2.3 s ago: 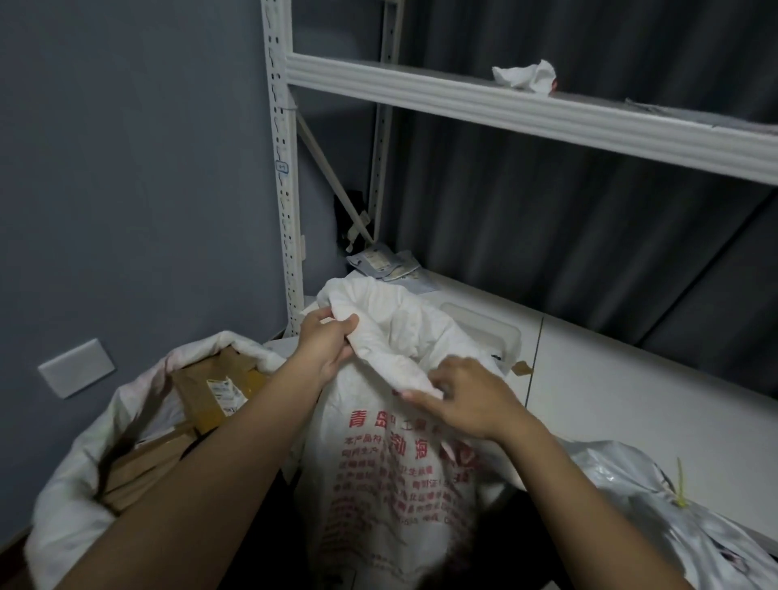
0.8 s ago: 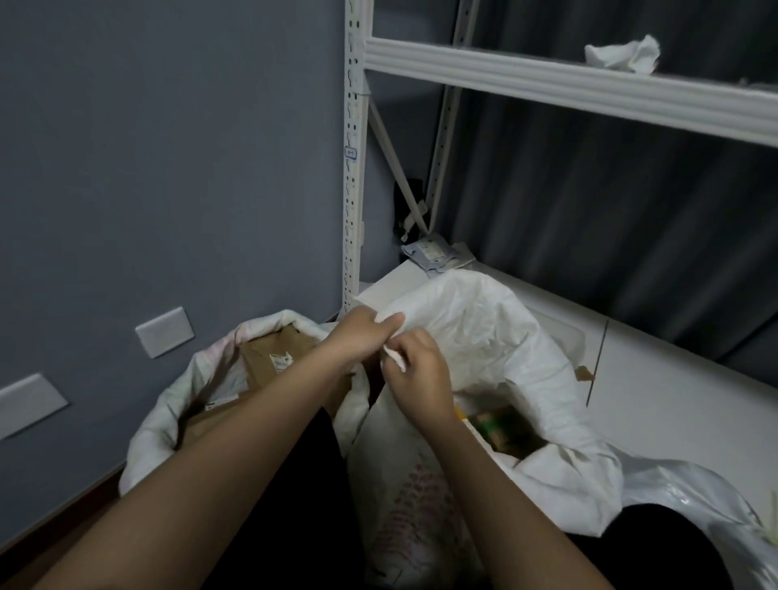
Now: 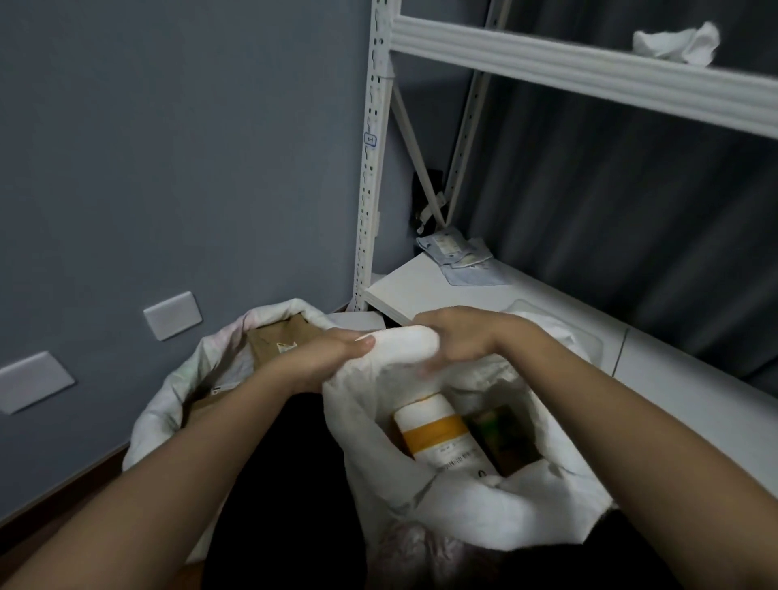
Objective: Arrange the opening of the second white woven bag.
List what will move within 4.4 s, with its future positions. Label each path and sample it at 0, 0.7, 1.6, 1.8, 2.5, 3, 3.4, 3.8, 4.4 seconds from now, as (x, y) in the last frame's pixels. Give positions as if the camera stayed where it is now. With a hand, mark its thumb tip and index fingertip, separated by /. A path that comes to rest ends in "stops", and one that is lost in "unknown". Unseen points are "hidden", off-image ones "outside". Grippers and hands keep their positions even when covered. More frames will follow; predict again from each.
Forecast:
white woven bag with red print: (456, 450) (462, 451) (457, 457) (477, 426) (481, 411) (479, 415) (474, 412) (484, 412) (489, 427)
left hand: (375, 337)/(380, 351) (428, 335)/(416, 336) (465, 295)/(445, 327) (473, 256)/(445, 291) (507, 267)/(474, 287) (520, 278)/(502, 287) (564, 296)/(556, 295) (572, 346)/(567, 340) (558, 364)/(549, 381)
right hand: (415, 371)/(412, 347) (446, 362)/(443, 352) (482, 367)/(485, 349) (518, 316)/(525, 304) (533, 290)/(533, 305) (573, 318)/(569, 339) (592, 363)/(579, 358) (575, 344)/(572, 334) (574, 377)/(575, 384)

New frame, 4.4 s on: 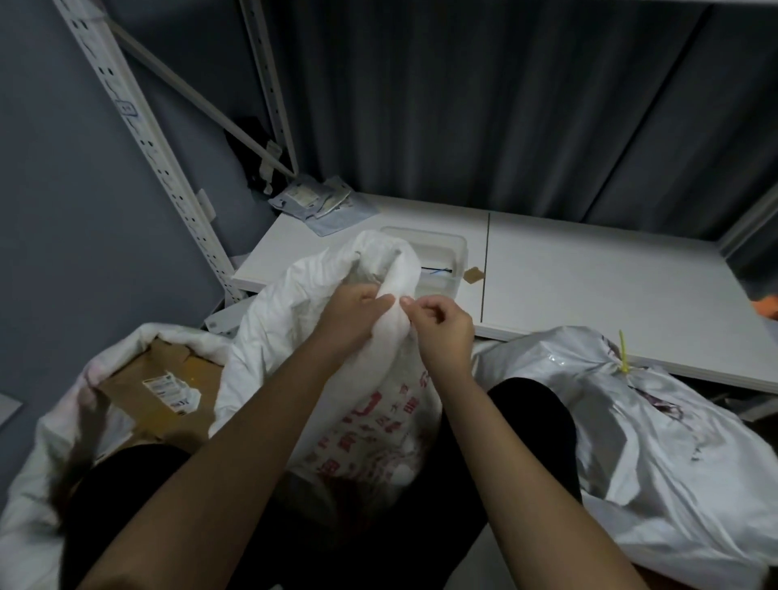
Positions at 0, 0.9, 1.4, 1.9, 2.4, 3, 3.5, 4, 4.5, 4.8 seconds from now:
white woven bag with red print: (346, 383) (332, 404) (330, 410) (344, 400) (345, 388) (352, 434) (344, 428) (359, 427) (346, 423) (343, 422)
left hand: (390, 294)/(381, 316) (386, 331)/(381, 313) (353, 322)/(348, 309) (367, 340)/(368, 337) (345, 357)/(347, 340) (339, 359)/(330, 343) (351, 356)/(333, 341) (286, 346)/(284, 344) (270, 349)/(273, 359) (278, 357)/(282, 351)
right hand: (409, 300)/(413, 305) (402, 308)/(389, 298) (362, 316)/(361, 304) (405, 307)/(389, 296) (384, 330)/(346, 316) (354, 352)/(371, 360) (355, 358)/(348, 355) (374, 383)/(349, 370) (322, 382)/(319, 378) (290, 368)/(306, 351)

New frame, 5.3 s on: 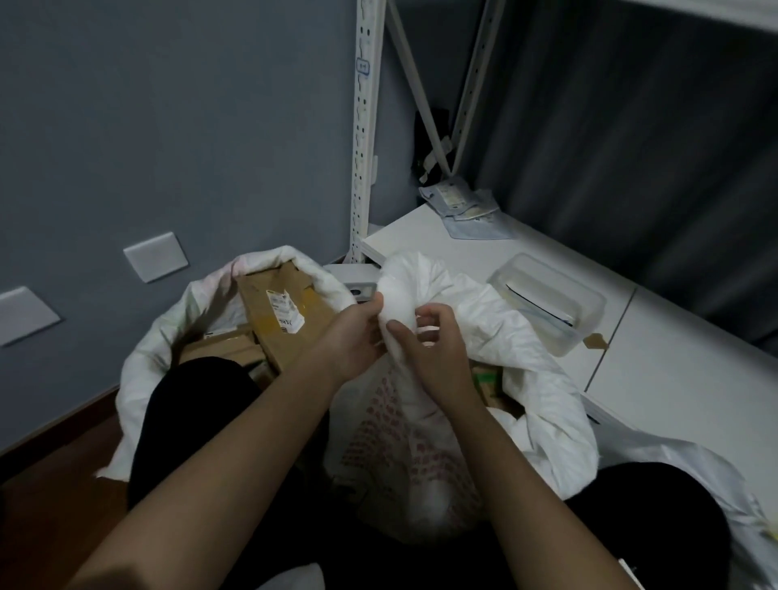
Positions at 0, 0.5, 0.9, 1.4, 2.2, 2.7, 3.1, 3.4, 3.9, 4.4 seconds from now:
white woven bag with red print: (438, 401) (434, 401) (437, 414) (440, 395) (427, 388) (425, 387) (432, 393) (438, 383) (442, 384) (449, 385)
left hand: (384, 296)/(399, 315) (373, 292)/(374, 295) (395, 303)/(381, 302) (382, 275)/(380, 286) (418, 275)/(405, 285) (423, 265)/(417, 287) (476, 285)/(457, 290) (477, 271)/(457, 268) (518, 288)/(512, 302) (533, 317)/(529, 306)
right hand: (393, 318)/(414, 314) (412, 320)/(398, 290) (399, 318)/(405, 311) (394, 307)/(389, 295) (421, 301)/(414, 294) (448, 288)/(449, 293) (485, 286)/(472, 298) (511, 292)/(499, 300) (528, 329)/(523, 317) (542, 351)/(547, 323)

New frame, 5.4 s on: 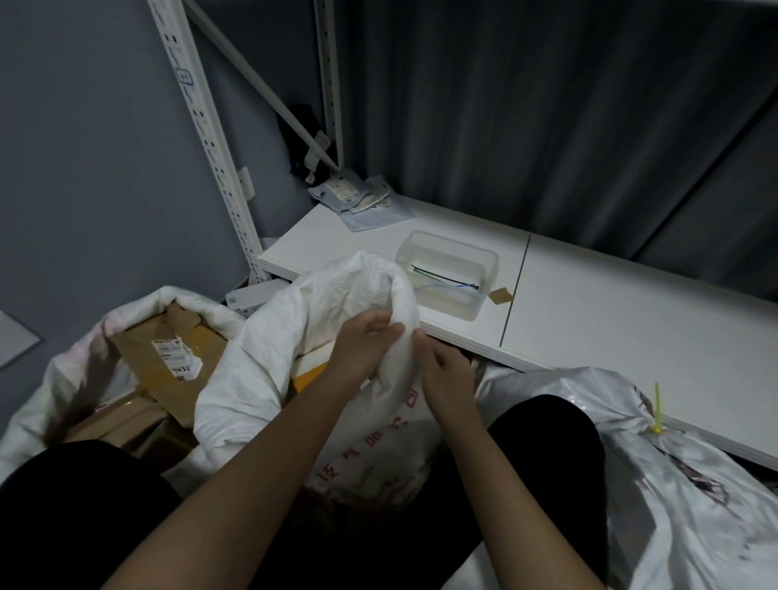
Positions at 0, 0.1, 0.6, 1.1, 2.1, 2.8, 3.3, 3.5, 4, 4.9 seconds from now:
white woven bag with red print: (328, 389) (328, 389) (329, 406) (342, 420) (343, 430) (344, 450) (343, 431) (342, 434) (341, 425) (352, 418)
left hand: (398, 321)/(400, 312) (399, 323)/(414, 315) (393, 364)/(391, 341) (353, 357)/(355, 331) (362, 401)/(346, 387) (291, 358)/(269, 341) (292, 371)/(294, 370) (277, 370)/(302, 386) (279, 363)/(281, 353) (268, 350)/(269, 361)
right hand: (417, 333)/(410, 355) (404, 346)/(398, 351) (407, 354)/(385, 309) (400, 347)/(409, 328) (366, 392)/(359, 381) (358, 419)/(376, 400) (309, 425)/(315, 381) (304, 401)/(315, 377) (284, 379)/(306, 354) (279, 413)/(275, 408)

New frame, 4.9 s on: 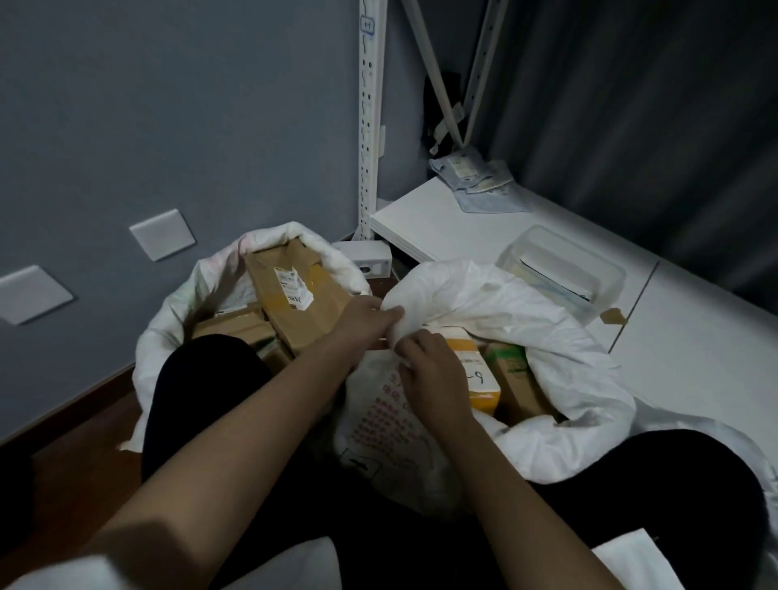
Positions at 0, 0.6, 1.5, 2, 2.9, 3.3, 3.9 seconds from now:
white woven bag with red print: (468, 389) (473, 386) (464, 380) (452, 376) (432, 366) stops
left hand: (400, 303)/(397, 313) (394, 287)/(391, 310) (392, 289)/(389, 308) (418, 279)/(404, 275) (467, 274)/(462, 261) (477, 258)/(462, 261) (523, 307)/(502, 296)
right hand: (401, 363)/(398, 357) (388, 324)/(388, 321) (417, 293)/(433, 303) (439, 308)/(443, 306) (486, 283)/(471, 291) (504, 306)/(502, 308) (523, 329)/(513, 327)

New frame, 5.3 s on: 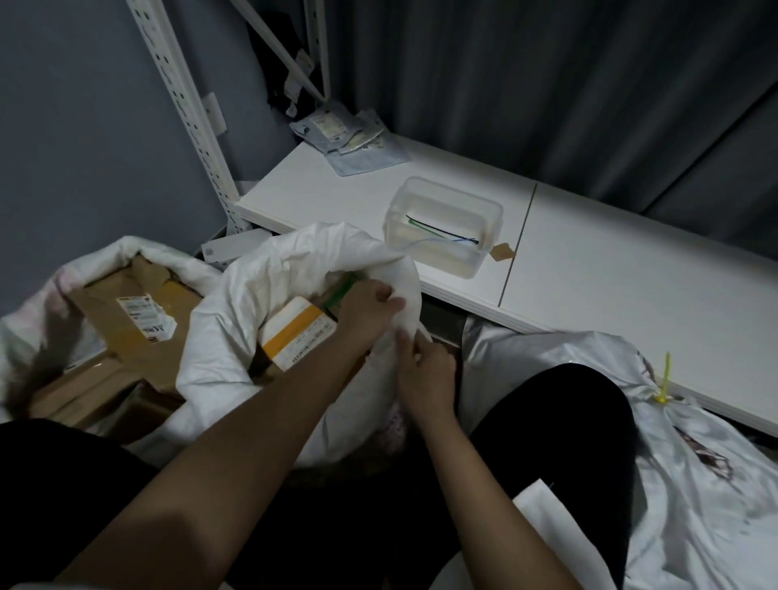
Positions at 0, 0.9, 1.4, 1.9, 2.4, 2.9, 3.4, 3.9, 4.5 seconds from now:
white woven bag with red print: (306, 353) (327, 351) (329, 372) (333, 374) (335, 372) (342, 367) (339, 371) (355, 367) (351, 360)
left hand: (401, 294)/(395, 302) (395, 260)/(399, 257) (435, 250)/(416, 284) (412, 264)/(403, 271) (364, 303)/(359, 267) (347, 266)/(348, 266) (340, 278)/(326, 276) (317, 292)/(299, 279) (307, 281)/(293, 287)
right hand: (404, 329)/(401, 340) (434, 333)/(425, 316) (429, 295)/(417, 309) (424, 285)/(412, 295) (400, 277)/(393, 269) (379, 271)/(379, 259) (327, 263)/(327, 266) (329, 263)/(328, 259) (324, 255)/(329, 276)

